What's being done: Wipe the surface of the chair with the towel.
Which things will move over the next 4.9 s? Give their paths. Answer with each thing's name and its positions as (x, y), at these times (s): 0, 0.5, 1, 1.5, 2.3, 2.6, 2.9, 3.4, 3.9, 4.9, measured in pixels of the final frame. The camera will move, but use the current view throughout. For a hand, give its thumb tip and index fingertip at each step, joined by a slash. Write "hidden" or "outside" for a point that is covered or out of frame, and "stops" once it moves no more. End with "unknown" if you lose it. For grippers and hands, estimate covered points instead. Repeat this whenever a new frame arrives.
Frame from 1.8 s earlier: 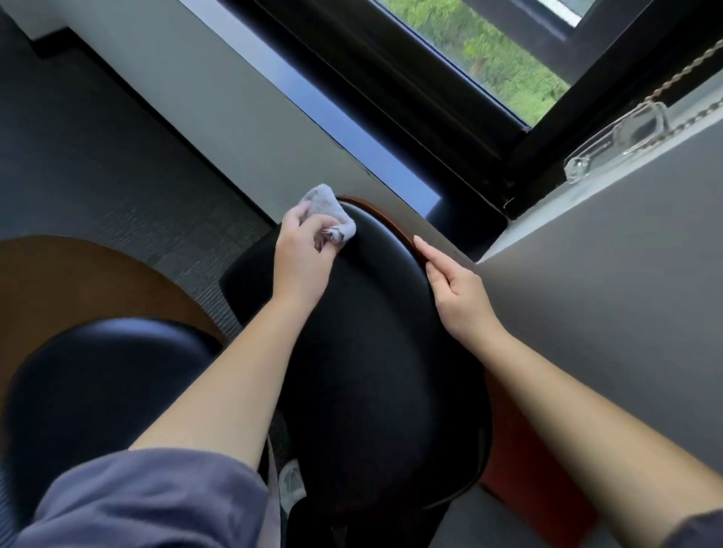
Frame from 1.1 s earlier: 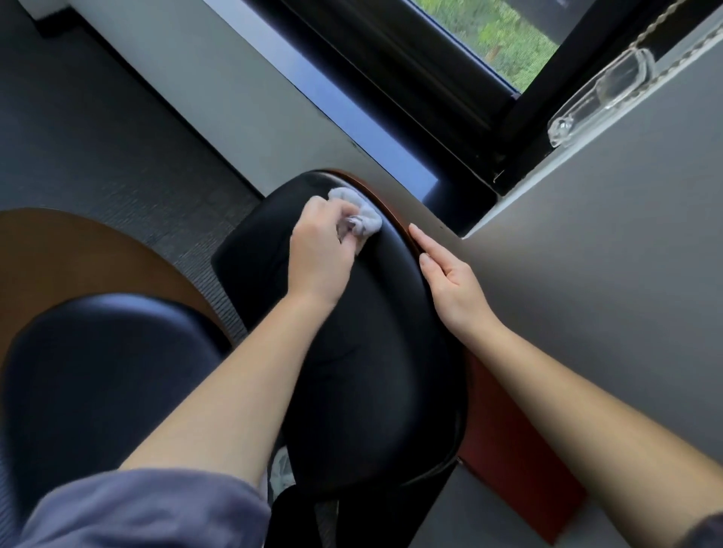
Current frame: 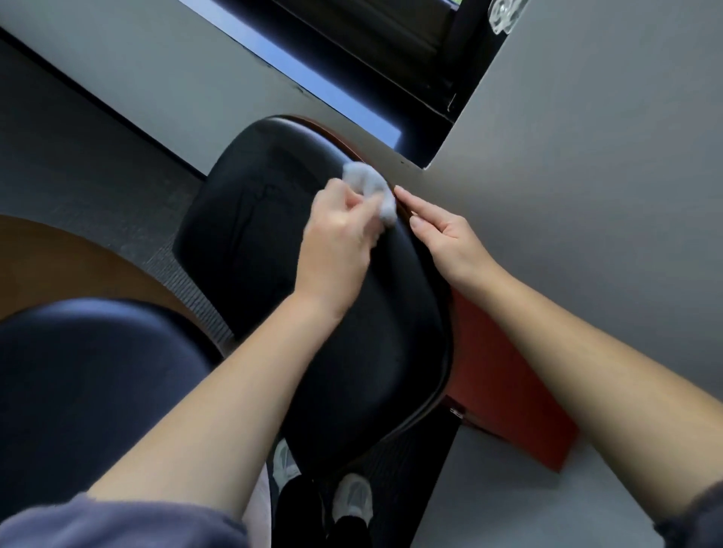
small light gray towel: (372, 192) (404, 250) (415, 341) (315, 178) (292, 144) (321, 175) (335, 203) (387, 288) (383, 307) (268, 148)
left hand: (374, 217)/(381, 204) (399, 273)/(408, 265) (403, 361)/(419, 346) (320, 186)/(321, 178) (297, 161)/(304, 160) (327, 196)/(331, 180) (343, 213)/(349, 201) (384, 307)/(396, 298) (384, 322)/(394, 311) (272, 158)/(276, 150)
right hand: (412, 222)/(395, 192) (431, 249)/(417, 219) (428, 256)/(421, 222) (349, 168)/(348, 128) (350, 163)/(340, 128) (367, 162)/(351, 138) (373, 179)/(359, 148) (391, 208)/(380, 172) (412, 248)/(406, 208) (304, 134)/(301, 101)

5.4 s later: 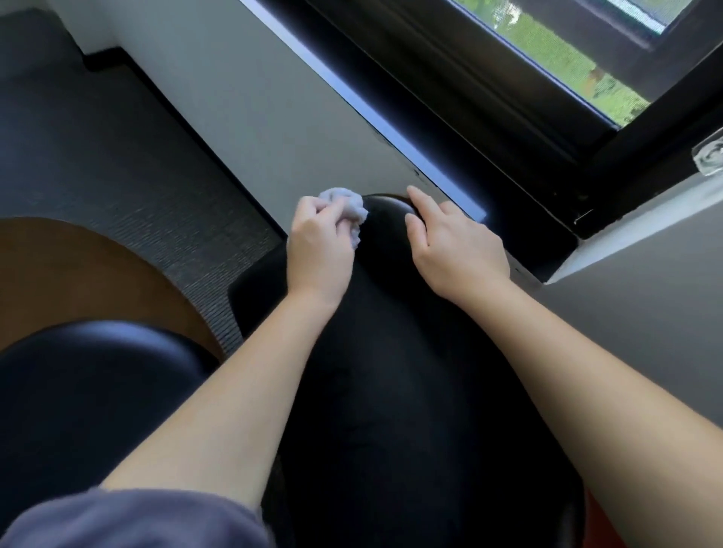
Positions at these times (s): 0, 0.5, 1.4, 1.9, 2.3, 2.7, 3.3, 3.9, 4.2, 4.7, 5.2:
small light gray towel: (346, 210) (344, 194) (430, 258) (420, 292) (452, 371) (476, 487) (491, 535) (447, 524) (418, 488) (425, 428) (408, 385)
left hand: (343, 220)/(360, 219) (341, 208)/(362, 210) (427, 285)/(435, 276) (416, 311)/(427, 298) (439, 397)/(460, 389) (458, 517)/(483, 509) outside (445, 540)/(457, 525) (425, 493)/(433, 490) (419, 443)/(431, 431) (406, 406)/(412, 391)
right hand: (415, 211)/(413, 182) (414, 211)/(412, 180) (453, 228)/(439, 200) (487, 278)/(473, 240) (515, 335)/(503, 288) (538, 383)/(531, 332) (539, 420)/(549, 365) (519, 414)/(545, 354) (497, 406)/(525, 342) (479, 352)/(495, 291) (440, 311)/(455, 250)

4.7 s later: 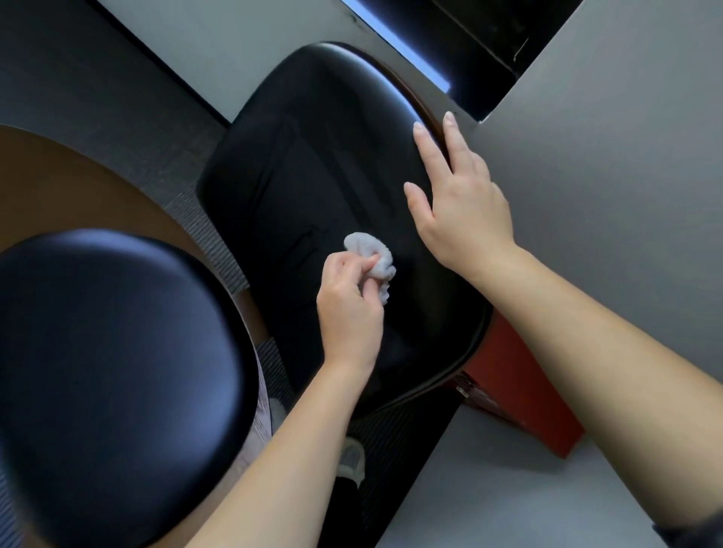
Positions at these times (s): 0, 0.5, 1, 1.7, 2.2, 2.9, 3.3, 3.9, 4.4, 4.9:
small light gray towel: (373, 260) (358, 228) (322, 211) (319, 125) (293, 102) (293, 58) (273, 71) (234, 145) (249, 199) (264, 203)
left hand: (369, 272)/(378, 261) (357, 246)/(362, 233) (328, 220)/(330, 209) (318, 145)/(322, 135) (298, 119)/(298, 111) (290, 67)/(293, 46) (263, 87)/(281, 86) (227, 146)/(234, 148) (243, 192)/(259, 189) (262, 213)/(255, 190)
right hand: (411, 181)/(423, 121) (376, 150)/(385, 84) (359, 118)/(357, 58) (363, 115)/(356, 60) (362, 118)/(357, 64) (363, 119)/(358, 66) (363, 121)/(359, 68) (363, 120)/(359, 67) stops

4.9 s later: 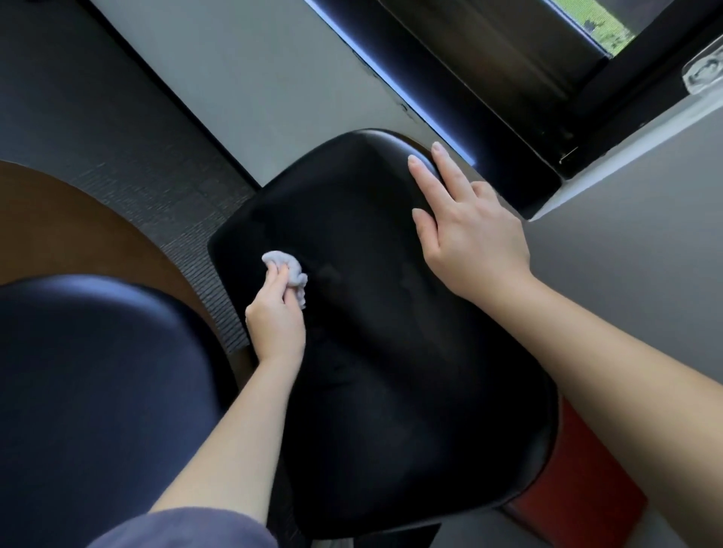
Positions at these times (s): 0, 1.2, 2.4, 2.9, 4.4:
small light gray towel: (287, 272) (374, 288) (388, 334) (422, 382) (401, 498)
left hand: (284, 283)/(279, 258) (366, 313)/(377, 277) (381, 356)/(394, 322) (410, 409)/(424, 380) (397, 521)/(417, 492)
right hand: (416, 208)/(417, 154) (430, 224)/(429, 170) (491, 286)/(486, 234) (489, 302)/(494, 246) (489, 354)/(496, 296)

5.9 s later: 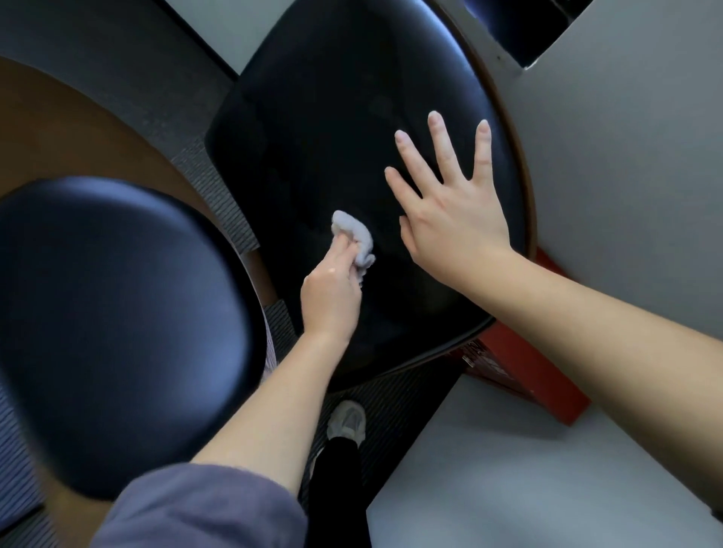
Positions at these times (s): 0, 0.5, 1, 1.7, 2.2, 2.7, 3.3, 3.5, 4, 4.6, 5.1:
small light gray towel: (355, 240) (320, 251) (331, 268) (255, 105) (303, 51) (263, 76) (235, 117) (257, 84) (230, 110) (214, 150) (214, 157)
left hand: (351, 258)/(359, 241) (313, 262)/(321, 262) (306, 267)/(324, 261) (227, 224)/(236, 200) (242, 152)/(221, 127) (241, 149)/(218, 117) (232, 164)/(220, 126) (236, 176)/(225, 140) (236, 196)/(229, 159) (239, 198)/(232, 162) (245, 204)/(237, 173)
right hand: (404, 212)/(398, 164) (405, 214)/(401, 166) (343, 256)/(342, 238) (250, 95)/(239, 76) (308, 62)/(298, 76) (266, 62)/(272, 86) (228, 103)/(234, 116) (267, 73)/(266, 88) (239, 100)/(236, 122) (208, 135)/(215, 146) (208, 159)/(218, 161)

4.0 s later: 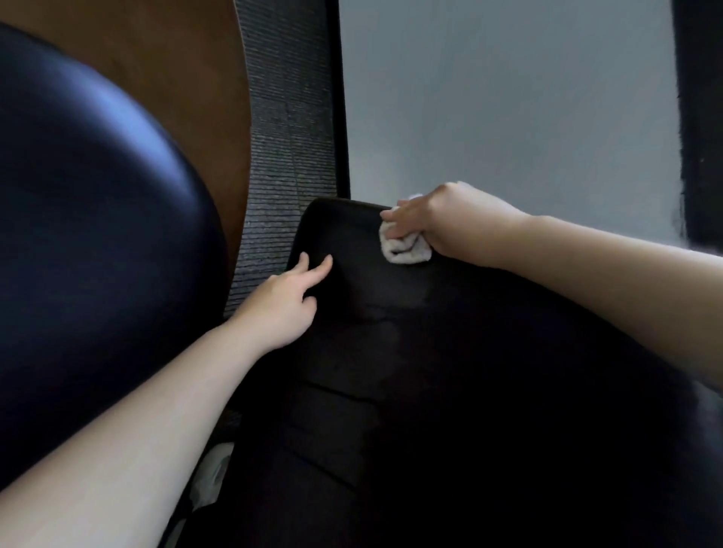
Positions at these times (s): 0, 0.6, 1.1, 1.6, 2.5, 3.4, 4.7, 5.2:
small light gray towel: (404, 235) (324, 224) (316, 228) (336, 223) (390, 251) (327, 253) (382, 314) (295, 269)
left hand: (308, 294)/(335, 249) (308, 297)/(333, 254) (310, 310)/(328, 267) (324, 317)/(330, 269) (349, 395)/(363, 343) (307, 379)/(326, 331) (305, 394)/(328, 349) (276, 412)/(293, 364)
right hand: (419, 234)/(403, 254) (337, 211)/(327, 218) (309, 226)/(314, 232) (333, 229)/(331, 231) (384, 266)/(374, 267) (329, 282)/(337, 279) (379, 324)/(390, 337) (301, 292)/(303, 289)

